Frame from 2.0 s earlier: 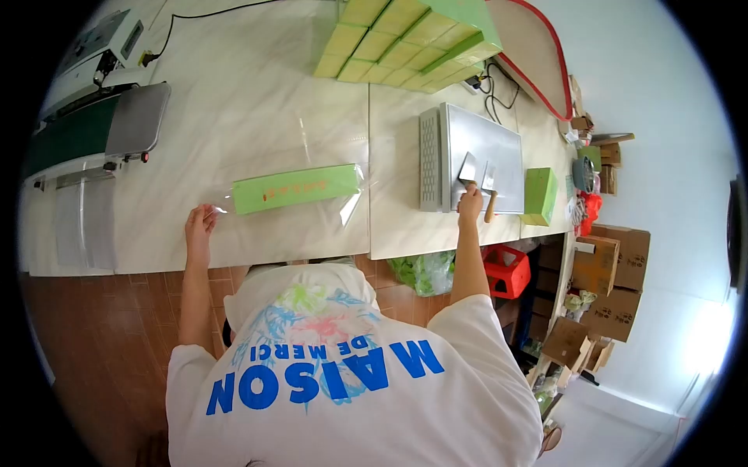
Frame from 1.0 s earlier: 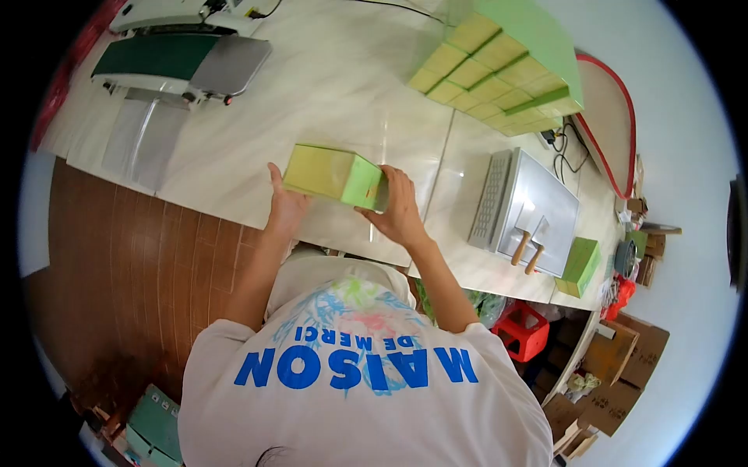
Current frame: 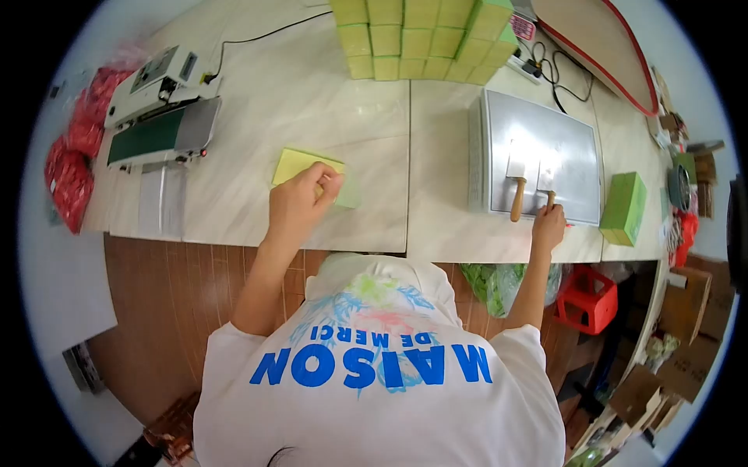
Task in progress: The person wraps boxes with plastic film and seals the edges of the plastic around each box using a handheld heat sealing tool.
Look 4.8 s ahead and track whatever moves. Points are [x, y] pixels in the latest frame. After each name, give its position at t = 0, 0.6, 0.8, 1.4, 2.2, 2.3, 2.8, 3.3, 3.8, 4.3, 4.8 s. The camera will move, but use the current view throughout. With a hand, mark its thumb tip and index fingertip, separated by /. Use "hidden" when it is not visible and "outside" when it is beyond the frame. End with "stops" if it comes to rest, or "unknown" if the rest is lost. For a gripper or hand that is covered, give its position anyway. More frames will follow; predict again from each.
green and yellow box in plastic film: [313, 175] [315, 175] [317, 171] [311, 166] [315, 173] [318, 176] [316, 172] [312, 182] [319, 184] [309, 175] [332, 159]
metal spatula with wooden handle: [547, 184] [393, 191] [374, 199] [345, 191] [361, 201] [370, 203] [344, 198] [342, 177] [339, 176] [472, 161] [553, 183]
left hand: [339, 179]/[329, 178] [319, 176]/[311, 179] [319, 178]/[311, 178] [301, 198]/[294, 193] [304, 178]/[298, 176] [305, 177]/[300, 174] [304, 167]/[300, 164] [308, 156]/[303, 145] [312, 169]/[309, 170] [289, 198]/[253, 142] [318, 158]/[297, 127]
right hand: [544, 206]/[551, 210] [435, 211]/[436, 198] [417, 215]/[418, 204] [382, 210]/[378, 193] [398, 226]/[395, 207] [409, 228]/[407, 210] [383, 220]/[380, 205] [381, 197]/[379, 183] [378, 190]/[376, 177] [497, 176]/[494, 171] [549, 201]/[553, 202]

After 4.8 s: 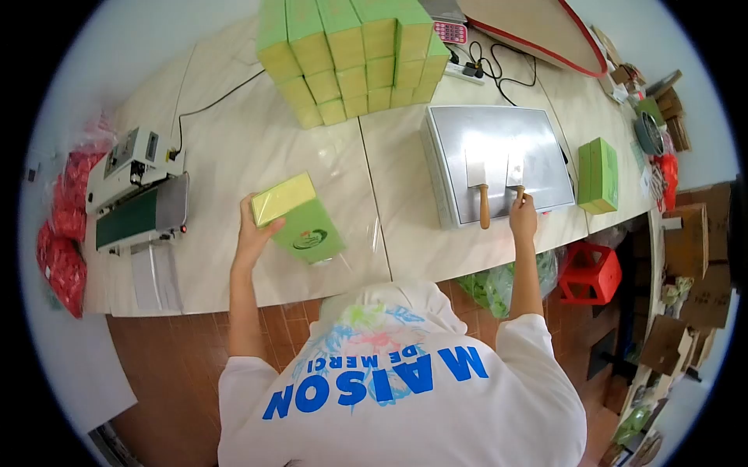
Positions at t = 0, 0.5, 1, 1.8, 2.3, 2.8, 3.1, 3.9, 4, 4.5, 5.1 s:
green and yellow box in plastic film: [297, 217] [365, 195] [345, 205] [331, 196] [326, 195] [329, 198] [327, 199] stops
metal spatula with wooden handle: [479, 182] [479, 182] [479, 182] [478, 179] [480, 181] [478, 181] [480, 177] [382, 235] [379, 234] [365, 213] [381, 219]
left hand: [285, 219]/[260, 193] [377, 216]/[326, 188] [306, 209]/[298, 189] [327, 205]/[324, 212] [351, 215]/[346, 211] [338, 211]/[334, 208] [334, 211]/[329, 210] [323, 203]/[317, 198] [321, 202]/[316, 198] stops
right hand: [517, 197]/[522, 197] [351, 243]/[376, 196] [353, 244]/[379, 201] [483, 198]/[491, 192] [468, 191]/[484, 203] [457, 181]/[470, 199] [473, 192]/[482, 198] [417, 256]/[420, 244] [414, 255]/[417, 244] [396, 233]/[399, 222] [414, 235]/[417, 225]

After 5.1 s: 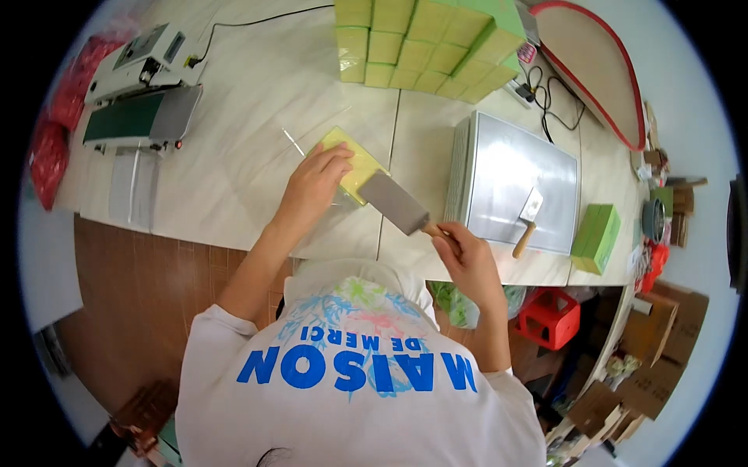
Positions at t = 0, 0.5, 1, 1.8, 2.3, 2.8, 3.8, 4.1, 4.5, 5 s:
green and yellow box in plastic film: [352, 167] [337, 172] [340, 173] [344, 173] [347, 174] [337, 175] stops
metal spatula with wooden handle: [403, 209] [384, 183] [353, 186] [383, 220] [333, 204] [340, 179] [386, 221] [371, 199] [341, 169] [342, 172]
left hand: [341, 169]/[342, 168] [308, 172]/[321, 164] [333, 183]/[342, 177] [347, 168]/[348, 163] [349, 166]/[346, 163] [297, 121]/[350, 125] [291, 127]/[345, 130] stops
right hand: [436, 241]/[441, 232] [414, 219]/[418, 209] [387, 218]/[390, 209] [418, 253]/[425, 246] [372, 233]/[377, 223] [379, 210]/[381, 199] [419, 258]/[422, 243] [411, 232]/[411, 220] [374, 195]/[385, 198] [373, 202]/[387, 203]

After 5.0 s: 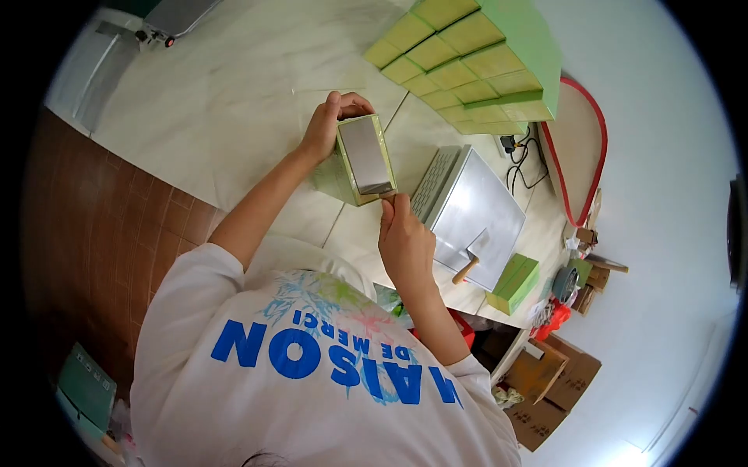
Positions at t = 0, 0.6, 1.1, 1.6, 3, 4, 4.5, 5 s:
green and yellow box in plastic film: [354, 161] [350, 158] [354, 157] [369, 156] [594, 164] [375, 132] [379, 172] [383, 171]
metal spatula with wooden handle: [368, 163] [390, 179] [458, 226] [464, 232] stops
left hand: [335, 90]/[369, 115] [333, 85]/[370, 110] [331, 86]/[364, 111] [380, 83]/[393, 104] [485, 169]/[502, 124] [413, 77]/[395, 82] [399, 151]/[393, 149] [340, 144]/[342, 125]
right hand: [383, 205]/[395, 210] [410, 220]/[409, 224] [453, 243]/[458, 246] [334, 185]/[362, 174] [602, 204]/[594, 171] [369, 198]/[380, 173] [366, 192]/[370, 183] [414, 186]/[426, 173]

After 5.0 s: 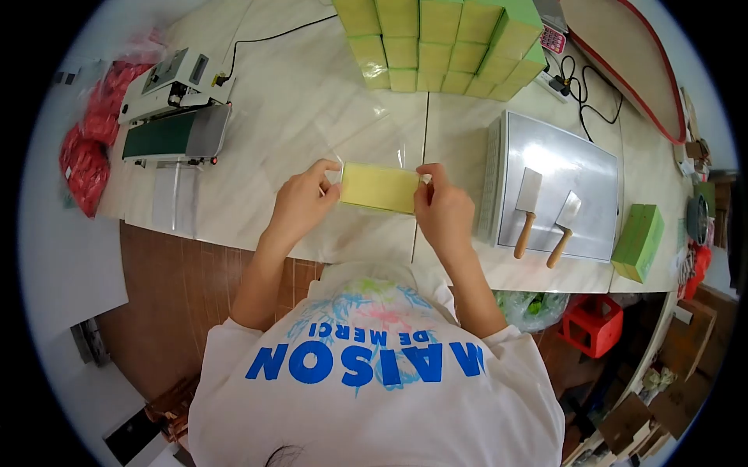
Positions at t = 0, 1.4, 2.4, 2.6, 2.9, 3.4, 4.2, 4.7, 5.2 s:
green and yellow box in plastic film: [380, 188] [418, 199] [402, 192] [401, 193] [396, 190] [384, 181] [386, 186] [386, 186] [386, 192]
metal spatula with wooden handle: [566, 224] [570, 221] [467, 216] [459, 216] [450, 214] [427, 207] [453, 222] [423, 206] [415, 191]
left hand: [332, 185]/[331, 168] [417, 173]/[421, 169] [395, 171]/[382, 173] [392, 171]/[379, 172] [393, 184]/[385, 177] [375, 202]/[373, 197] [381, 189]/[377, 186] [375, 178]/[373, 174] [393, 161]/[397, 147]
right hand: [418, 187]/[423, 170] [562, 235]/[567, 242] [494, 239]/[500, 229] [487, 239]/[494, 229] [477, 234]/[487, 230] [456, 226]/[464, 222] [489, 248]/[494, 236] [459, 230]/[464, 221] [452, 213]/[456, 203]

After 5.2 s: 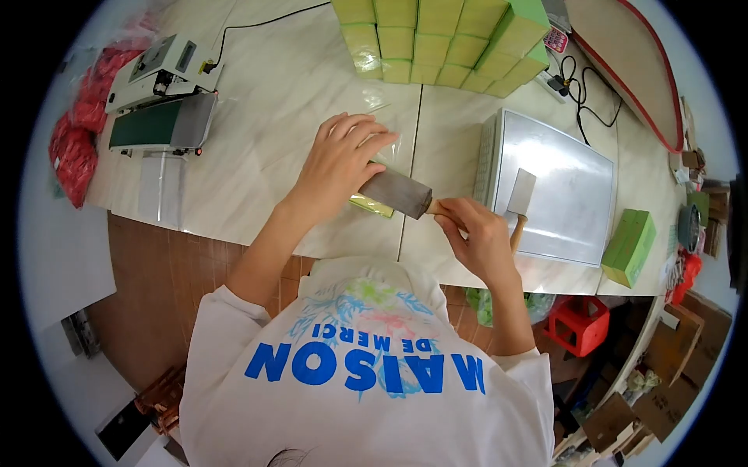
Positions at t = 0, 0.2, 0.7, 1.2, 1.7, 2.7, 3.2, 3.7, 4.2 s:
green and yellow box in plastic film: [373, 194] [374, 192] [362, 182] [367, 175] [462, 185] [388, 191] [382, 181] stops
metal spatula with wooden handle: [520, 203] [520, 203] [520, 203] [520, 203] [520, 203] [520, 203] [515, 199] [441, 239] [438, 236]
metal spatula with wooden handle: [403, 195] [405, 191] [420, 213] [557, 216] [555, 229] stops
left hand: [382, 161]/[386, 145] [377, 172]/[374, 166] [340, 178]/[334, 124] [357, 199]/[354, 147] [440, 226]/[422, 188] [365, 184]/[364, 167] [408, 215]/[401, 209] [389, 200]/[383, 199] [415, 191]/[408, 184]
right hand: [442, 217]/[446, 208] [441, 213]/[445, 205] [458, 238]/[463, 227] [561, 232]/[557, 237] [431, 217]/[475, 196] [503, 216]/[524, 207] [516, 224]/[519, 226] [473, 275]/[481, 266] [470, 273]/[478, 268]

